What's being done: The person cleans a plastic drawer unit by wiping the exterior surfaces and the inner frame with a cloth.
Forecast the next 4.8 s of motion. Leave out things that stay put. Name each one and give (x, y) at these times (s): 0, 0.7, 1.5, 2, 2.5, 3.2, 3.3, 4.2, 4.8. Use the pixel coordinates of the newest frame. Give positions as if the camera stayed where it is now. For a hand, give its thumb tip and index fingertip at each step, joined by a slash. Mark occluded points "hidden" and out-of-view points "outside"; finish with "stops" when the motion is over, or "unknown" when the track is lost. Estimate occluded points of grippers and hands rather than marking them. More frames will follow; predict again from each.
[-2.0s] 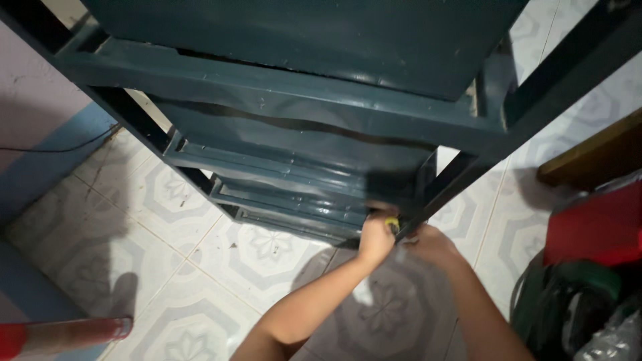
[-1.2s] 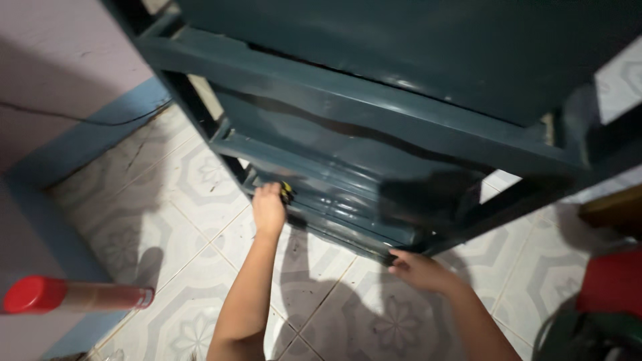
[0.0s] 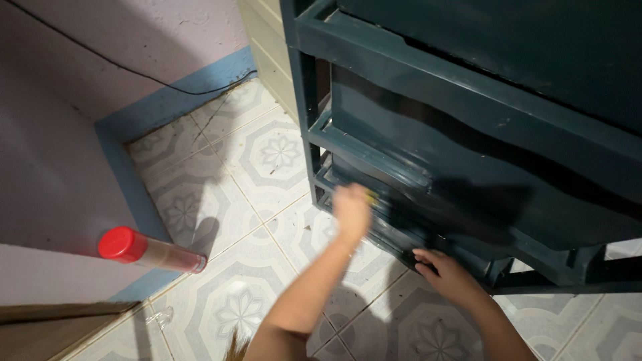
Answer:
yellow and grey cloth: (369, 198) (322, 202) (322, 200) (328, 202) (334, 217) (387, 245) (363, 230) (415, 264) (343, 219)
left hand: (362, 198)/(361, 194) (324, 201)/(317, 196) (323, 206)/(317, 198) (326, 202)/(326, 206) (335, 216)/(336, 212) (394, 256)/(396, 251) (370, 239)/(369, 234) (423, 275)/(423, 272) (331, 214)/(329, 209)
right hand: (417, 267)/(414, 252) (438, 257)/(441, 247) (438, 258)/(441, 252) (438, 257)/(441, 252) (436, 254)/(438, 249) (440, 257)/(442, 250) (441, 258)/(443, 251) (446, 260)/(451, 256) (454, 264)/(452, 253)

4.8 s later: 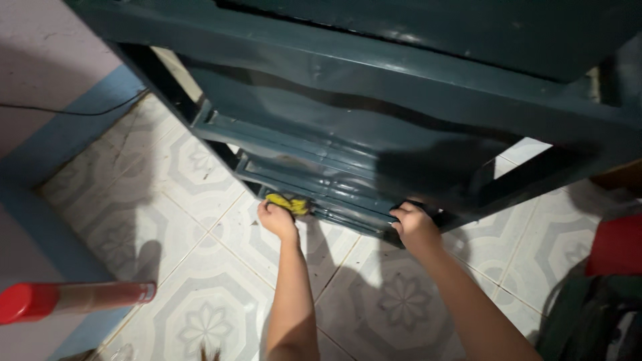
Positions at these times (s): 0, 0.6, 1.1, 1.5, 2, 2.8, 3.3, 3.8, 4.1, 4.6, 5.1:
yellow and grey cloth: (287, 205) (299, 199) (389, 249) (388, 236) (389, 234) (295, 218) (362, 229) (383, 234) (357, 224) (273, 192) (375, 236)
left hand: (273, 204)/(270, 198) (305, 201)/(299, 195) (392, 244)/(395, 240) (391, 239)/(393, 230) (392, 249)/(397, 231) (298, 221)/(293, 207) (362, 220)/(354, 206) (395, 244)/(394, 233) (369, 233)/(371, 225) (272, 198)/(264, 186) (381, 241)/(378, 234)
right hand: (393, 222)/(390, 213) (402, 227)/(387, 205) (409, 229)/(391, 207) (408, 227)/(389, 212) (411, 228)/(391, 215) (393, 231)/(387, 214) (398, 231)/(388, 216) stops

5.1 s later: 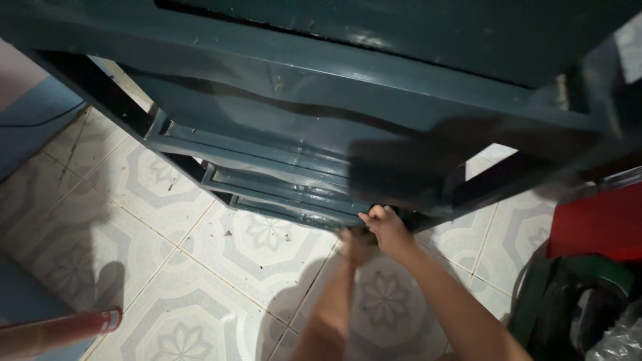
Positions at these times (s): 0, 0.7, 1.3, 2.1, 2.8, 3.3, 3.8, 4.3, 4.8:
yellow and grey cloth: (353, 237) (280, 219) (359, 231) (364, 235) (282, 229) (132, 137) hidden hidden hidden
dark teal plastic drawer unit: (311, 112) (311, 112) (311, 112) (311, 112) (311, 112) (300, 40) (337, 37) (367, 42) (342, 44)
left hand: (360, 242)/(356, 235) (279, 211)/(274, 206) (356, 231)/(360, 225) (348, 225)/(348, 225) (266, 221)/(269, 213) (153, 149)/(152, 131) (179, 180)/(167, 156) (247, 263)/(225, 236) (290, 255)/(297, 246)
right hand: (373, 227)/(358, 215) (374, 226)/(357, 214) (373, 224)/(357, 210) (373, 225)/(358, 212) (340, 225)/(333, 211) (390, 190)/(438, 172) (405, 174)/(506, 168) (452, 134)/(548, 79) (446, 160)/(437, 149)

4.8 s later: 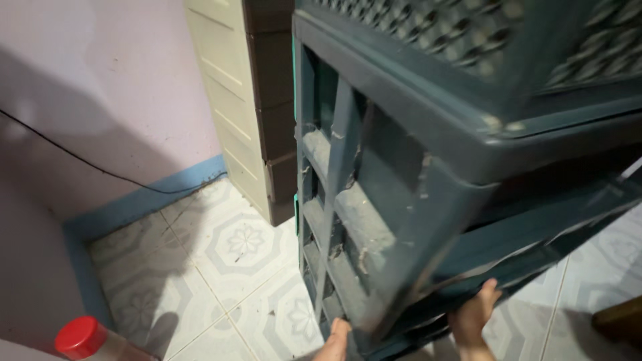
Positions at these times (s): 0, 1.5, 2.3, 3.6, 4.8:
yellow and grey cloth: hidden (456, 233) (474, 164) (423, 142) (338, 146)
dark teal plastic drawer unit: (426, 186) (427, 140) stops
left hand: (348, 328)/(354, 323) (453, 277)/(473, 258) (457, 178)/(480, 158) (451, 165)/(421, 138) (339, 153)/(346, 129)
right hand: (495, 282)/(487, 274) (587, 272)/(590, 268) (595, 264)/(597, 258) (595, 261)/(596, 252) (587, 261)/(589, 261)

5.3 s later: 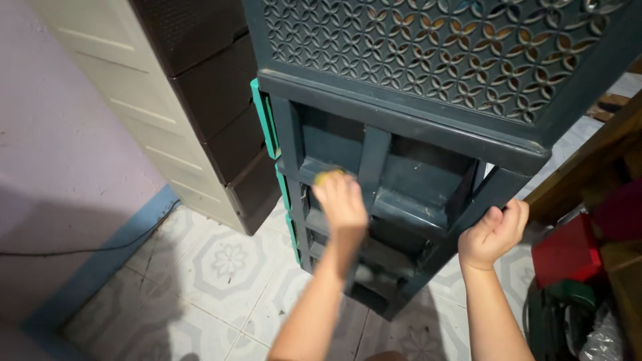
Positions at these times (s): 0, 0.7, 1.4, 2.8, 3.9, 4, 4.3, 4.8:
yellow and grey cloth: (329, 179) (294, 189) (347, 239) (368, 238) (362, 227) (358, 233) (304, 207) (317, 217)
left hand: (345, 188)/(342, 180) (308, 203)/(309, 191) (356, 236)/(354, 228) (382, 262)/(386, 244) (369, 239)/(372, 223) (363, 246)/(369, 230) (312, 220)/(304, 205) (322, 228)/(324, 212)
right hand: (494, 206)/(495, 198) (496, 205)/(497, 196) (492, 203)/(494, 196) (494, 206)/(492, 195) (488, 204)/(490, 194) (487, 204)/(489, 195) (491, 206)/(490, 198) (352, 217)/(365, 203)

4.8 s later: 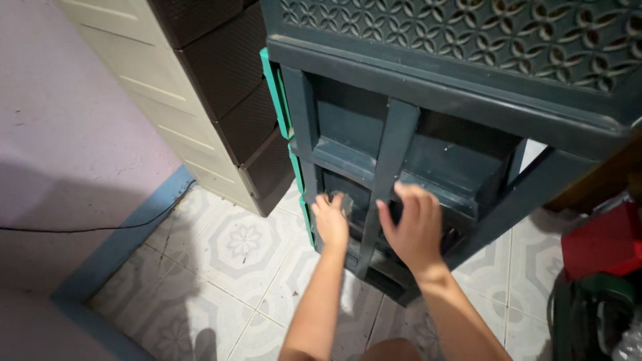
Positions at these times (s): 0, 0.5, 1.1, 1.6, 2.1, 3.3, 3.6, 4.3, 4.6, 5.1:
yellow and grey cloth: (339, 203) (315, 188) (326, 203) (308, 205) (348, 230) (314, 225) (340, 232) (364, 238) (378, 246) (412, 266)
left hand: (344, 214)/(347, 198) (324, 196)/(326, 185) (327, 218)/(334, 200) (331, 209)/(324, 203) (342, 228)/(340, 220) (319, 225)/(316, 220) (342, 235)/(341, 233) (374, 250)/(371, 243) (379, 258)/(380, 247) (401, 248)/(402, 241)
right hand: (383, 204)/(399, 189) (371, 190)/(405, 162) (365, 189)/(402, 162) (365, 186)/(401, 160) (363, 180)/(401, 157) (369, 183)/(406, 161) (366, 181)/(403, 158) (433, 274)/(453, 266) (437, 265)/(455, 249) (433, 267)/(451, 252)

